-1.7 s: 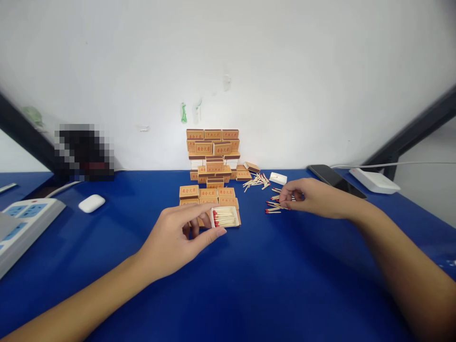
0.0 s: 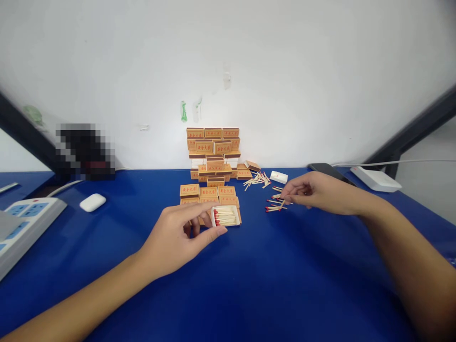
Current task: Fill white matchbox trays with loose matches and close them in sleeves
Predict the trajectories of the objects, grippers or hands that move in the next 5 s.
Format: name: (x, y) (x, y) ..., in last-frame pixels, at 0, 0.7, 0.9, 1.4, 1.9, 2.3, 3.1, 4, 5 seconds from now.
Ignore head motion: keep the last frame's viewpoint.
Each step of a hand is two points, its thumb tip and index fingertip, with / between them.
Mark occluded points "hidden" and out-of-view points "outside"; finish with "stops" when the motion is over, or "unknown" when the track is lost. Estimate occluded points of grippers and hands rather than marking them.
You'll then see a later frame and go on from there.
white matchbox tray with matches: (226, 216) (226, 215) (226, 215) (226, 215) (226, 215) (226, 215) (226, 216) (226, 217) (236, 227)
small bunch of red-tipped matches: (274, 209) (274, 209) (274, 209) (274, 209) (274, 209) (274, 209) (271, 210) (269, 209) (234, 227)
left hand: (221, 228)/(222, 207) (221, 227)/(222, 208) (221, 227)/(222, 208) (221, 227)/(222, 208) (221, 228)/(222, 208) (221, 228)/(222, 208) (222, 228)/(223, 208) (223, 228)/(224, 211) (237, 241)/(237, 221)
right hand: (285, 201)/(284, 205) (283, 205)/(288, 209) (281, 207)/(287, 211) (284, 210)/(288, 209) (276, 204)/(282, 208) (274, 202)/(278, 205) (270, 213)/(278, 213) (268, 207)/(279, 217) (242, 230)/(245, 231)

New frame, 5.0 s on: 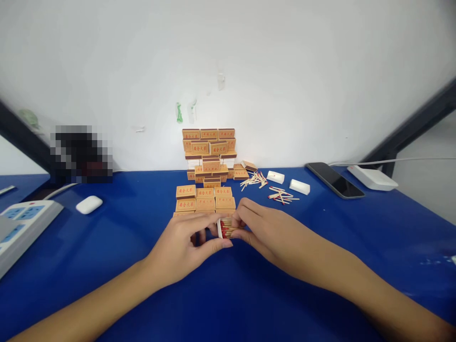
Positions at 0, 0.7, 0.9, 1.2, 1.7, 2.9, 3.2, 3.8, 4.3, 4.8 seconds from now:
white matchbox tray with matches: (229, 228) (227, 221) (224, 216) (222, 216) (225, 218) (205, 197) (207, 200) (212, 204) (212, 204) (217, 209)
left hand: (230, 242)/(231, 221) (225, 232)/(227, 218) (223, 228)/(224, 219) (221, 228)/(223, 215) (220, 227)/(223, 207) (203, 206)/(202, 191) (205, 210)/(205, 195) (211, 214)/(212, 196) (212, 216)/(213, 197) (214, 220)/(215, 201)
right hand: (236, 231)/(240, 232) (242, 212)/(238, 214) (245, 212)/(236, 214) (245, 225)/(230, 226) (251, 216)/(233, 213) (216, 201)/(217, 205) (235, 186)/(228, 188) (225, 192)/(227, 195) (221, 200)/(221, 204) (248, 185)/(243, 188)

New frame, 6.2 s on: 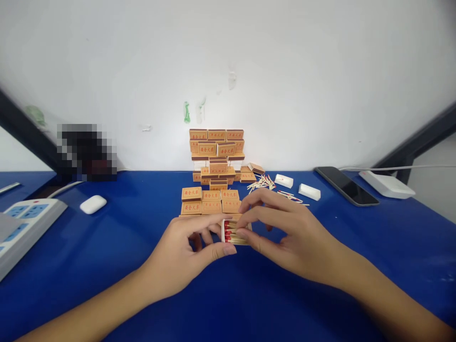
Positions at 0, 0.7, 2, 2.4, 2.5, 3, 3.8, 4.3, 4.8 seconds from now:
white matchbox tray with matches: (236, 232) (225, 211) (227, 218) stops
left hand: (237, 247)/(239, 218) (225, 224)/(220, 205) (226, 229)/(223, 207) stops
right hand: (244, 231)/(239, 232) (291, 181)/(291, 186) (289, 196)/(291, 201) (286, 198)/(289, 203) (286, 199)/(290, 204) (279, 199)/(283, 205) (276, 201)/(278, 205) (271, 199)/(273, 202) (273, 200)/(273, 203)

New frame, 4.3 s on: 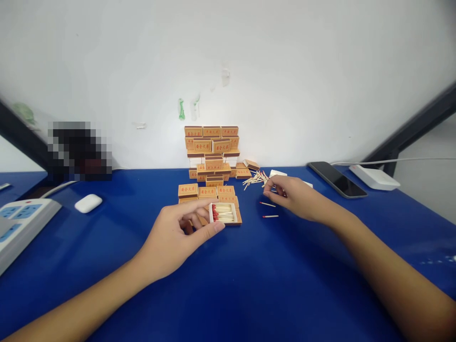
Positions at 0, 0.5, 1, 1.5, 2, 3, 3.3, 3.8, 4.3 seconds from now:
right hand: (265, 194)/(267, 196) (267, 194)/(268, 197) (271, 206)/(274, 208) (271, 208)/(275, 210) (276, 211)/(281, 214) (265, 218)/(272, 217) (277, 196)/(283, 200) (292, 201)/(291, 203) (275, 209)/(279, 210)

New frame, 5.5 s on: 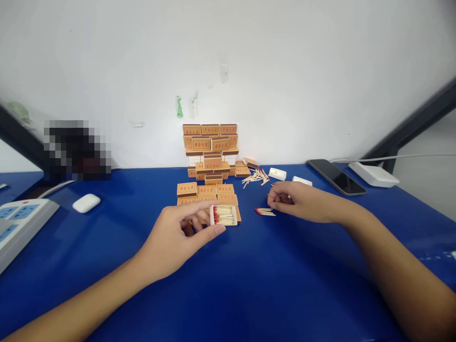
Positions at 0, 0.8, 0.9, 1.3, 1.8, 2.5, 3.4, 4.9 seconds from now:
right hand: (270, 206)/(273, 208) (285, 194)/(288, 197) (287, 195)/(288, 197) (289, 198)/(287, 199) (279, 202)/(280, 204) (283, 210)/(287, 209) (271, 200)/(275, 204) (281, 191)/(285, 194)

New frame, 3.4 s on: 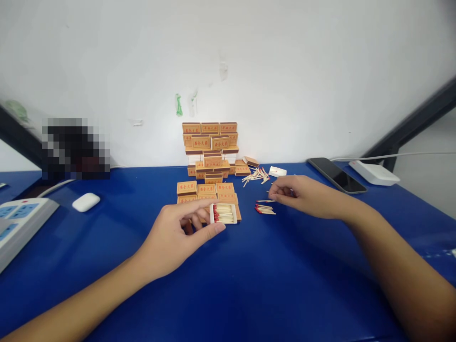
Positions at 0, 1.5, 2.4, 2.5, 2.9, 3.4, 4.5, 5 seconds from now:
small bunch of red-tipped matches: (265, 209) (265, 209) (265, 209) (265, 209) (265, 209) (263, 208) (248, 200) (228, 220)
single red-tipped match: hidden hidden (264, 186) (267, 196) (264, 201) hidden hidden hidden
left hand: (223, 224)/(221, 204) (223, 225)/(221, 204) (223, 225)/(221, 205) (223, 225)/(221, 204) (222, 226)/(221, 204) (223, 225)/(221, 204) (227, 229)/(224, 207) (232, 232)/(230, 212)
right hand: (271, 199)/(275, 202) (282, 189)/(286, 192) (265, 188)/(263, 192) (264, 190)/(264, 194) (266, 201)/(270, 203) (261, 214)/(266, 208) (248, 201)/(254, 206) (233, 219)/(238, 221)

